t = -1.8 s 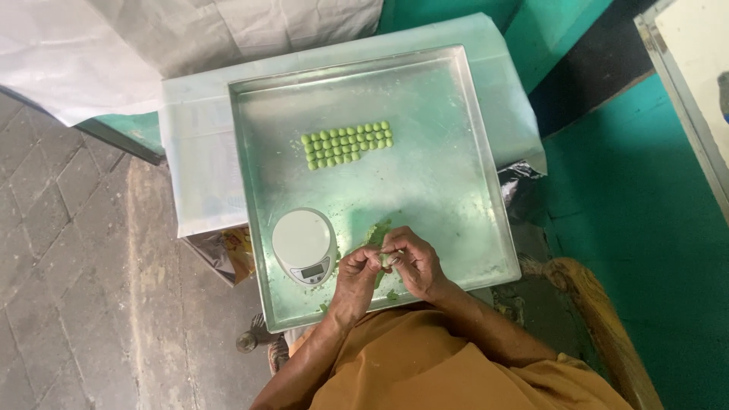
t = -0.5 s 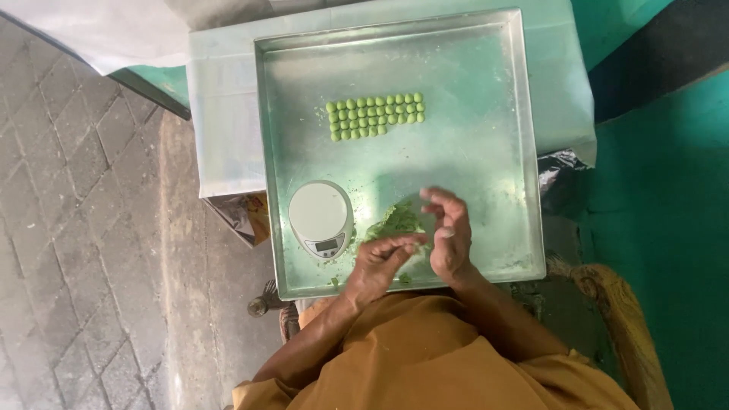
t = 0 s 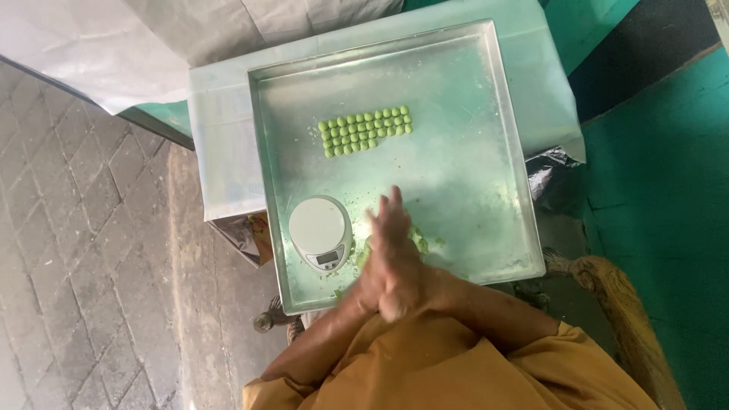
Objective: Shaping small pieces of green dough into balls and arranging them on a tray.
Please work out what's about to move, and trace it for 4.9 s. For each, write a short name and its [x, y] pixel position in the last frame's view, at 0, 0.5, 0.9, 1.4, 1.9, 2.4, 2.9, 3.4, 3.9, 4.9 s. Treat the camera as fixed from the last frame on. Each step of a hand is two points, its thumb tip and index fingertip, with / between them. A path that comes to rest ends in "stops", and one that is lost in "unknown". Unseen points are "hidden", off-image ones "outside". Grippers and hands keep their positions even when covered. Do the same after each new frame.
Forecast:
small green dough ball: hidden hidden hidden hidden hidden hidden hidden hidden [363, 226] [397, 170]
left hand: [375, 304]/[362, 219] [369, 265]/[369, 211] [345, 274]/[340, 213] [334, 274]/[358, 210] [315, 260]/[337, 200] [322, 256]/[335, 192] [312, 242]/[325, 182] [313, 249]/[317, 195] [314, 216]/[348, 184] [309, 241]/[338, 203]
right hand: [413, 252]/[410, 203] [400, 278]/[402, 219] [362, 294]/[366, 229] [363, 299]/[367, 226] [371, 271]/[371, 198] [369, 250]/[386, 186] [353, 270]/[364, 225] [344, 314]/[318, 229] [364, 239]/[360, 205] [389, 178]/[395, 162]

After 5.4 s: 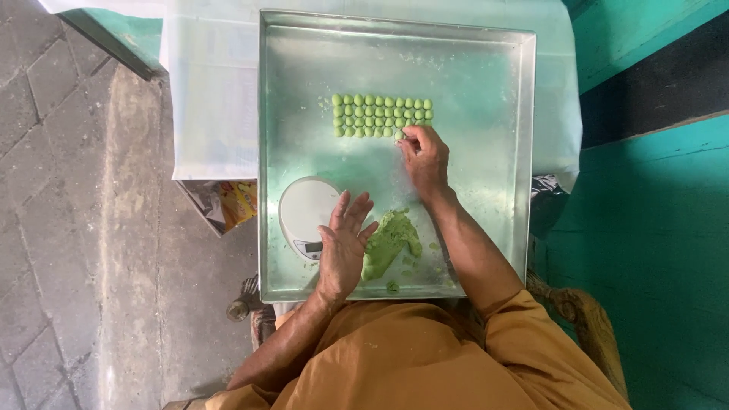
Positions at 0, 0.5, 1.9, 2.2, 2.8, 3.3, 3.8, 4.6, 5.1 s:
small piece of green dough: hidden hidden hidden [397, 223] [394, 242] [314, 212] [314, 210] [340, 226] [358, 237]
left hand: [313, 228]/[346, 192] [319, 223]/[350, 191] [384, 254]/[373, 256] [385, 254]/[374, 254] [390, 247]/[398, 239] [293, 212]/[299, 188] [320, 217]/[309, 201] [315, 227]/[307, 210] [363, 238]/[364, 230]
right hand: [396, 140]/[404, 130] [397, 139]/[403, 132] [385, 231]/[385, 225] [399, 229]/[395, 219] [393, 240]/[389, 240] [412, 224]/[406, 220] [352, 182]/[344, 171] [410, 233]/[402, 228] [367, 242]/[363, 232]

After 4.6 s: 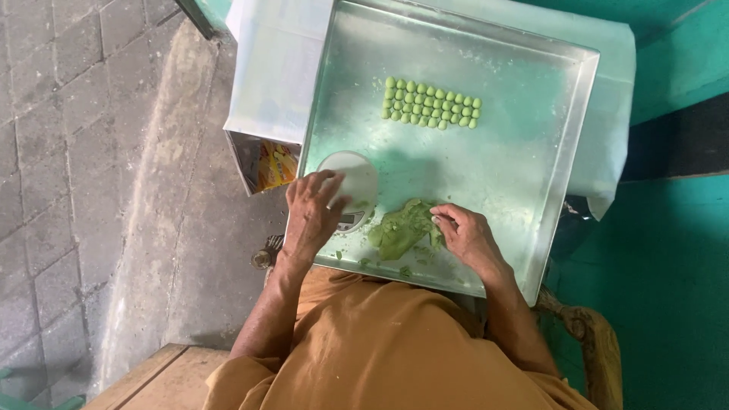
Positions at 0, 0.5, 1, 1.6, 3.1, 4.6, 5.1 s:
small piece of green dough: [373, 198] [389, 211] [356, 184] [352, 180] [435, 222] [439, 237] [443, 240]
left hand: [348, 196]/[344, 178] [392, 214]/[395, 207] [356, 184]/[353, 179] [351, 184]/[349, 176] [437, 231]/[427, 227] [433, 248]/[448, 237] [437, 244]/[447, 215]
right hand: [438, 219]/[431, 213] [396, 218]/[394, 208] [431, 221]/[432, 216] [437, 218]/[433, 211] [441, 226]/[430, 208] [434, 230]/[429, 241] [443, 239]/[431, 248]

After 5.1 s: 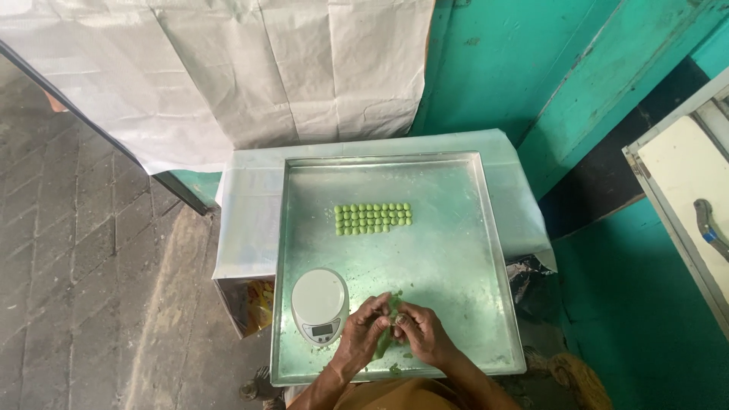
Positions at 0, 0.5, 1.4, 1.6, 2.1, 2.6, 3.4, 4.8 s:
left hand: [389, 322]/[392, 295] [378, 311]/[392, 330] [376, 312]/[387, 315] [373, 317]/[378, 329] [383, 318]/[390, 323] [395, 320]/[388, 320] [398, 318]/[401, 327] [381, 324]/[374, 322]
right hand: [396, 316]/[393, 330] [399, 312]/[393, 314] [391, 312]/[382, 305] [381, 325]/[377, 297] [391, 319]/[389, 311] [395, 318]/[395, 305] [411, 311]/[398, 306] [393, 318]/[394, 306]

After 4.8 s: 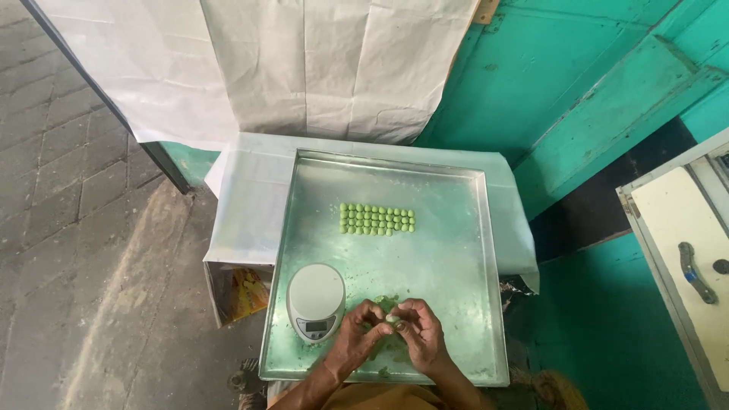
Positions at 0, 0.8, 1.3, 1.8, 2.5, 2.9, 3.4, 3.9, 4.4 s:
small piece of green dough: [392, 318] [399, 318] [402, 318] [407, 323] [397, 318] [392, 320] [393, 318] [396, 316] [403, 319]
left hand: [392, 326]/[382, 324] [397, 321]/[390, 336] [406, 318]/[407, 321] [402, 324]/[403, 339] [403, 329]/[405, 324] [390, 318]/[395, 330] [392, 323]/[395, 329] [400, 318]/[405, 319] [400, 322]/[409, 311]
right hand: [398, 321]/[399, 310] [407, 317]/[394, 312] [405, 317]/[404, 314] [416, 325]/[402, 314] [405, 316]/[393, 313] [405, 321]/[397, 328] [402, 318]/[399, 310] [399, 322]/[398, 327] [401, 323]/[406, 318]

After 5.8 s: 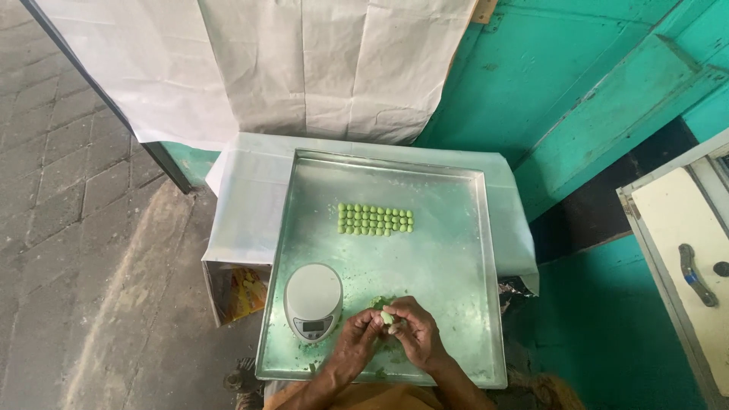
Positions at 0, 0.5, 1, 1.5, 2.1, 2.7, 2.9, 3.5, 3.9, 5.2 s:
small piece of green dough: [387, 317] [393, 318] [396, 320] [401, 315] [403, 321] [395, 322] [389, 321] [394, 315] [396, 317] [398, 332]
left hand: [383, 317]/[389, 334] [388, 316]/[391, 321] [391, 316]/[396, 320] [403, 319]/[402, 317] [396, 319]/[399, 316] [390, 323]/[398, 318] [383, 313]/[377, 328] [388, 316]/[386, 330] [395, 318]/[395, 320] [396, 319]/[398, 339]
right hand: [393, 324]/[385, 308] [393, 320]/[398, 308] [398, 320]/[390, 316] [405, 317]/[397, 322] [406, 315]/[397, 319] [397, 319]/[405, 335] [397, 321]/[389, 310] [399, 313]/[395, 308] [398, 320]/[389, 323] [398, 337]/[396, 318]

